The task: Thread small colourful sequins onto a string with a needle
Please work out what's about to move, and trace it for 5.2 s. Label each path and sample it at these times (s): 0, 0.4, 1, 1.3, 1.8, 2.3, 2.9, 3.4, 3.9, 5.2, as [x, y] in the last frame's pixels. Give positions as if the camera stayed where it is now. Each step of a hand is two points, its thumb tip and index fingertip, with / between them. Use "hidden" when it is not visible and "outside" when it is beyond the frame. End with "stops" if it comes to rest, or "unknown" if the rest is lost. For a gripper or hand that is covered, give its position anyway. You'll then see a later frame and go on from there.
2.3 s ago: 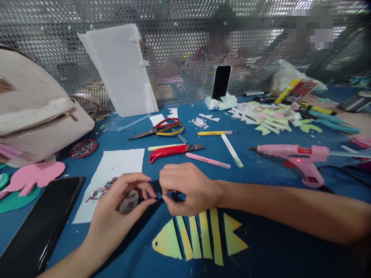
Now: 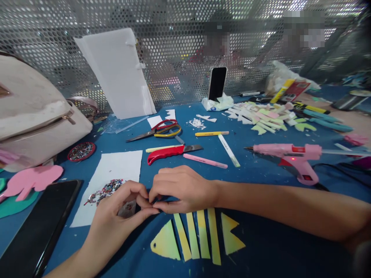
thin needle and string with sequins: hidden hidden hidden [148, 191] [150, 191] [151, 191] [148, 187] [148, 183] [151, 183] [148, 178]
left hand: [154, 204]/[146, 200] [156, 206]/[144, 206] [155, 198]/[143, 206] [144, 198]/[141, 216] [145, 211]/[143, 233] [148, 191]/[147, 201] [141, 187]/[138, 208] [135, 184]/[139, 204] [135, 184]/[141, 203] [133, 185]/[141, 199]
right hand: [152, 206]/[154, 202] [154, 207]/[154, 207] [154, 194]/[153, 195] [158, 191]/[156, 191] [160, 180]/[159, 179] [159, 191]/[157, 194] [158, 186]/[150, 187] [161, 178]/[151, 176] [154, 182]/[152, 180] [155, 171]/[156, 174]

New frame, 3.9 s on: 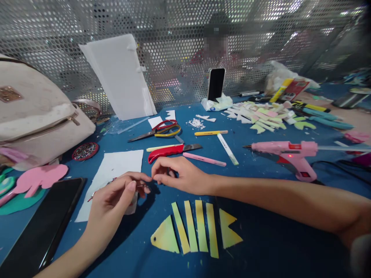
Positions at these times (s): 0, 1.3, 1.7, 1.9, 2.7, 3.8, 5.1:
thin needle and string with sequins: [152, 180] [149, 175] [149, 177] [148, 179] [145, 169] hidden [156, 188]
left hand: [136, 180]/[142, 198] [135, 181]/[142, 195] [133, 183]/[137, 202] [133, 183]/[134, 204] [131, 180]/[133, 198] [150, 214]/[162, 222] [160, 222]/[174, 225]
right hand: [154, 179]/[153, 177] [155, 168]/[156, 171] [154, 168]/[157, 172] [155, 168]/[157, 172] [160, 162]/[156, 166] [154, 173]/[156, 175] [116, 178]/[105, 181]

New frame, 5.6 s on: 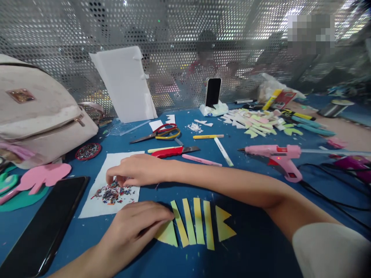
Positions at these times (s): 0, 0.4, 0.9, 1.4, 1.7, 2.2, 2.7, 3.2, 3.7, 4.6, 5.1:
right hand: [125, 180]/[112, 186] [125, 182]/[116, 189] [120, 186]/[114, 192] [117, 190]/[114, 194] [117, 189]/[114, 193] [114, 194]/[113, 200] [116, 194]/[112, 200] [124, 176]/[118, 178] [132, 167]/[122, 170] [114, 194]/[102, 200] [114, 195]/[105, 204]

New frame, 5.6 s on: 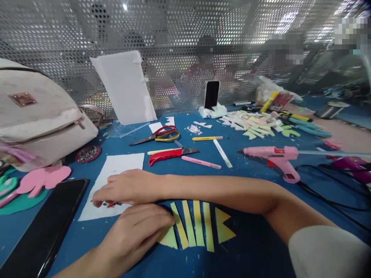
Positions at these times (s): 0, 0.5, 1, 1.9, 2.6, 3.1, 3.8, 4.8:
right hand: [116, 199]/[105, 208] [114, 199]/[102, 201] [114, 197]/[103, 203] [107, 197]/[99, 205] [128, 173]/[119, 175] [127, 171]/[117, 175] [110, 199]/[105, 207] [119, 178]/[110, 184]

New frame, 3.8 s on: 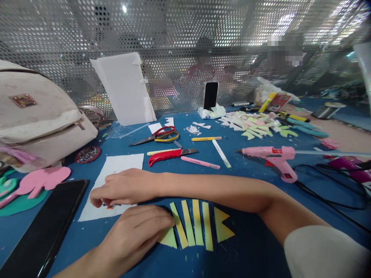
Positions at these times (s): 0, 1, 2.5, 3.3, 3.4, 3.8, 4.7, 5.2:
right hand: [110, 200]/[104, 207] [119, 179]/[110, 184] [130, 174]/[122, 179] [116, 196]/[113, 202] [116, 196]/[112, 202] [116, 193]/[113, 198] [116, 194]/[110, 199] [121, 196]/[117, 200]

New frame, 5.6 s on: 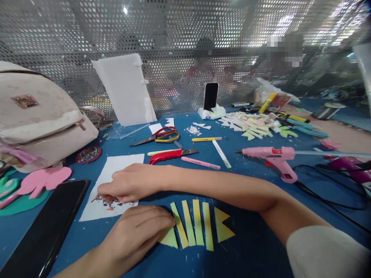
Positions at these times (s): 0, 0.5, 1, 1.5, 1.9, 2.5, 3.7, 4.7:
left hand: [165, 229]/[176, 225] [164, 228]/[176, 223] [166, 229]/[176, 226] [165, 229]/[176, 225] [165, 229]/[176, 225] [165, 228]/[176, 224] [163, 217]/[174, 221] [154, 185]/[153, 183]
right hand: [121, 196]/[115, 200] [122, 198]/[114, 206] [132, 172]/[123, 176] [127, 187]/[120, 189] [124, 196]/[117, 200] [122, 195]/[114, 199] [123, 167]/[121, 167] [147, 185]/[148, 185]

